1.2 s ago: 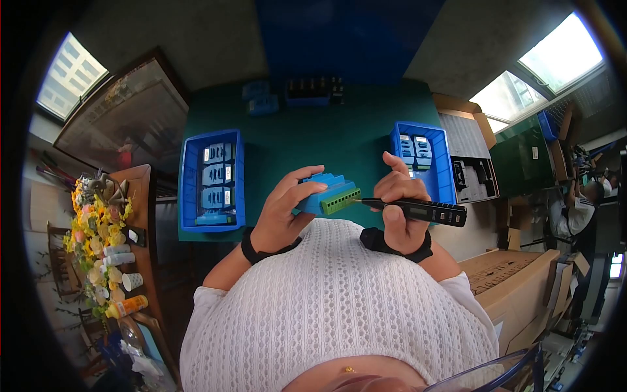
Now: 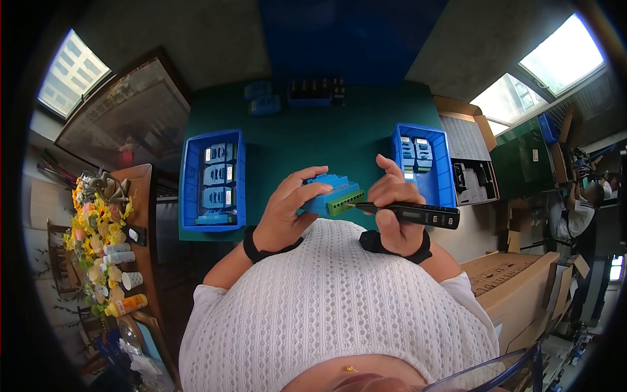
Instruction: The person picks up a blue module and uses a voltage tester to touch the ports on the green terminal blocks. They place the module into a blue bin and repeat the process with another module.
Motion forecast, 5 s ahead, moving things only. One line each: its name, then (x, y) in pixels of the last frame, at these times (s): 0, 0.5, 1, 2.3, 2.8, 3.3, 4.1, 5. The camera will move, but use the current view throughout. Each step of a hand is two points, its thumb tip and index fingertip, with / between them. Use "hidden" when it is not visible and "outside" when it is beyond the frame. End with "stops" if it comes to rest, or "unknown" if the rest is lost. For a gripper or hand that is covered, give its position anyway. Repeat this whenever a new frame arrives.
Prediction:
blue module with green terminal blocks: (331, 195) (331, 197) (330, 197) (323, 210) stops
black voltage tester pen: (409, 213) (407, 217) (409, 218) (397, 208) (395, 207) (392, 212) (386, 208) (381, 215)
left hand: (320, 209)/(331, 188) (320, 210)/(331, 190) (321, 211)/(327, 183) (322, 221)/(317, 175) unknown
right hand: (374, 214)/(377, 201) (371, 220)/(375, 206) (379, 218)/(381, 204) (365, 199)/(369, 191) (359, 200)/(367, 191) (353, 205)/(363, 191) (349, 202)/(359, 188) unknown

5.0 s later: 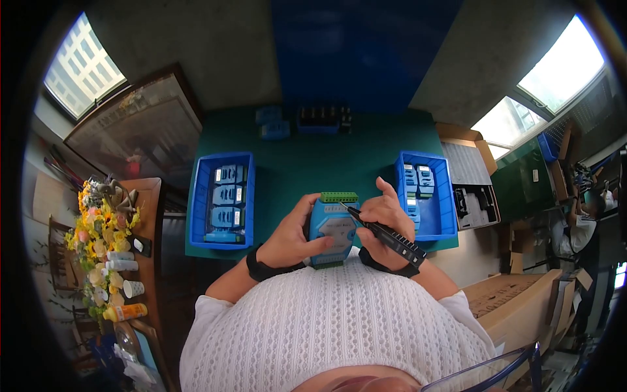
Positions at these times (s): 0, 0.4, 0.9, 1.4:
blue module with green terminal blocks: (333, 229) (334, 230) (335, 236) (302, 223)
black voltage tester pen: (385, 234) (383, 237) (377, 242) (362, 216)
left hand: (334, 242)/(331, 197) (335, 243)/(332, 199) (338, 249)/(334, 204) (301, 220)/(297, 214)

